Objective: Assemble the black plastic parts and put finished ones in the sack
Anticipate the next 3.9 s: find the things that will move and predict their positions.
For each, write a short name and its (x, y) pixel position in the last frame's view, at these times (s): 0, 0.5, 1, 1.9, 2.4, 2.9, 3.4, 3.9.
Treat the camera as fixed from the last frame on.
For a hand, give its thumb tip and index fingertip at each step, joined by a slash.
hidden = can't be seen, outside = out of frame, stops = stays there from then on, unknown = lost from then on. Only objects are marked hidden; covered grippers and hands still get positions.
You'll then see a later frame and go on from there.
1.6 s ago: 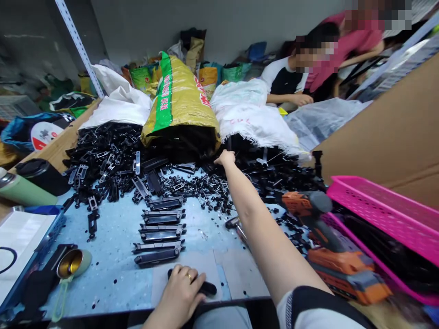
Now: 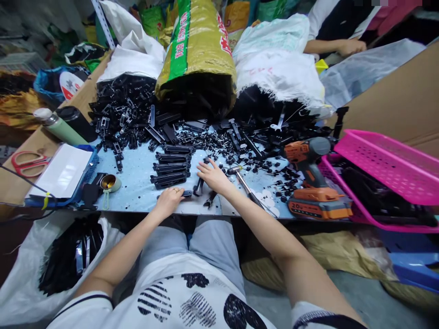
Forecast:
long black plastic housing: (182, 194) (181, 192) (182, 196) (183, 197) (195, 196) (195, 196) (189, 199) (188, 199)
black T-shaped plastic strip: (201, 181) (212, 177) (204, 207) (201, 204) (211, 206) (216, 205) (216, 205) hidden
left hand: (183, 197)/(184, 191) (185, 196)/(186, 191) (194, 200)/(198, 194) (201, 209)/(196, 196) (221, 173)/(225, 170) (190, 178)/(193, 176) (170, 193)/(175, 197) (172, 198)/(177, 192)
right hand: (203, 177)/(199, 178) (220, 181)/(218, 174) (209, 211)/(211, 207) (206, 206)/(209, 203) (216, 205)/(217, 200) unknown

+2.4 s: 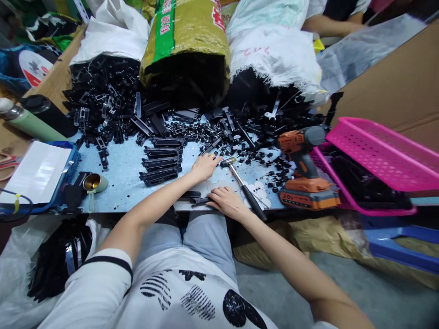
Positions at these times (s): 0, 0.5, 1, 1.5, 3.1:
long black plastic housing: (188, 195) (188, 195) (180, 198) (179, 198) (191, 209)
left hand: (214, 167)/(218, 164) (180, 175)/(184, 172) (160, 193)/(166, 196) (163, 197)/(168, 190) (182, 202)/(181, 201)

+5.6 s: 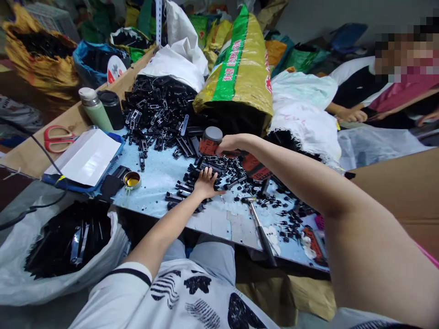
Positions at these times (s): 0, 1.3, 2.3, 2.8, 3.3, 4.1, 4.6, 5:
orange cordless drill: (235, 154) (223, 174) (201, 196) (238, 184) (266, 174) (259, 189) (256, 204) (252, 212)
left hand: (225, 192)/(216, 173) (217, 213)/(210, 191) (216, 213)/(210, 192) (211, 181)/(208, 170) (208, 178)/(208, 168) (210, 201)/(206, 187) (197, 215)/(199, 196) (197, 214)/(199, 197)
right hand: (219, 157)/(221, 155) (207, 179)/(207, 176) (188, 202)/(189, 199) unknown

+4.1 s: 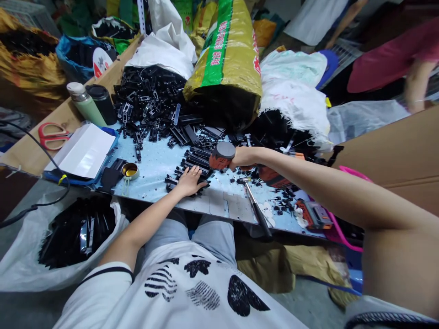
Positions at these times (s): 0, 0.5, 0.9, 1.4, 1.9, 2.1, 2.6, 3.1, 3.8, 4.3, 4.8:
orange cordless drill: (248, 164) (246, 176) (242, 182) (274, 206) (310, 197) stops
long black plastic housing: hidden hidden hidden (181, 190) (185, 192) (188, 192) (189, 192) (187, 197) (198, 189) stops
left hand: (206, 182)/(202, 171) (195, 197)/(196, 179) (195, 196)/(196, 180) (199, 196)/(199, 184) (203, 193)/(201, 191) (201, 192)/(198, 188) (177, 189)/(175, 187) (182, 202)/(179, 201) (201, 197)/(197, 178) stops
right hand: (230, 170)/(231, 166) (226, 184)/(228, 181) (225, 191)/(228, 189) (253, 201)/(248, 194) (293, 180)/(297, 181) (297, 184)/(310, 182) (203, 196)/(205, 195) (202, 190)/(204, 193) (207, 180)/(208, 192) (212, 183)/(207, 191) (206, 189)/(207, 189)

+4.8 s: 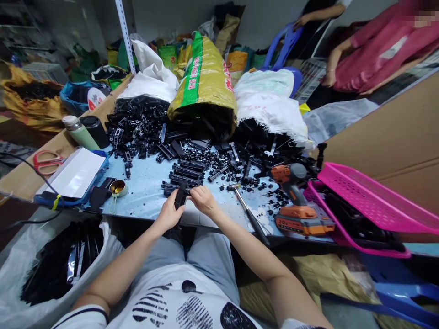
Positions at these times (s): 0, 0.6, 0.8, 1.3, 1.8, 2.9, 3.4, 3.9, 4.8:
long black plastic housing: (180, 198) (180, 198) (181, 200) (183, 197) (190, 207) hidden hidden hidden hidden
bunch of black plastic assemblies: (186, 175) (186, 175) (186, 175) (186, 175) (186, 175) (186, 191) (184, 191) (185, 202) (78, 246)
left hand: (183, 205)/(181, 188) (185, 206)/(186, 192) (187, 209)/(189, 198) (187, 203)/(181, 187) (189, 212)/(191, 208) (175, 195)/(179, 200) (172, 189)/(169, 193) (169, 203)/(163, 201) (96, 254)/(93, 245)
right hand: (187, 198)/(191, 198) (187, 200)/(190, 196) (189, 203)/(191, 198) (190, 192)/(189, 194) (200, 203)/(207, 211) (178, 184)/(177, 178) (169, 183)/(174, 186) (174, 201)/(176, 194) (145, 186)/(149, 175)

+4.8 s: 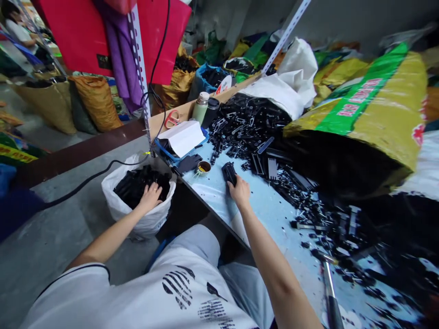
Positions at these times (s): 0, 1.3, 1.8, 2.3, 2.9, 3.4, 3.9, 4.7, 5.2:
left hand: (162, 201)/(161, 193) (254, 130)/(247, 125) (237, 118)/(225, 118) (256, 143)/(241, 143) (240, 161)/(239, 157) (286, 222)/(305, 223) (286, 243)/(308, 236) (246, 208)/(251, 201) (262, 187)/(253, 181)
right hand: (229, 181)/(237, 174) (286, 257)/(287, 253) unknown

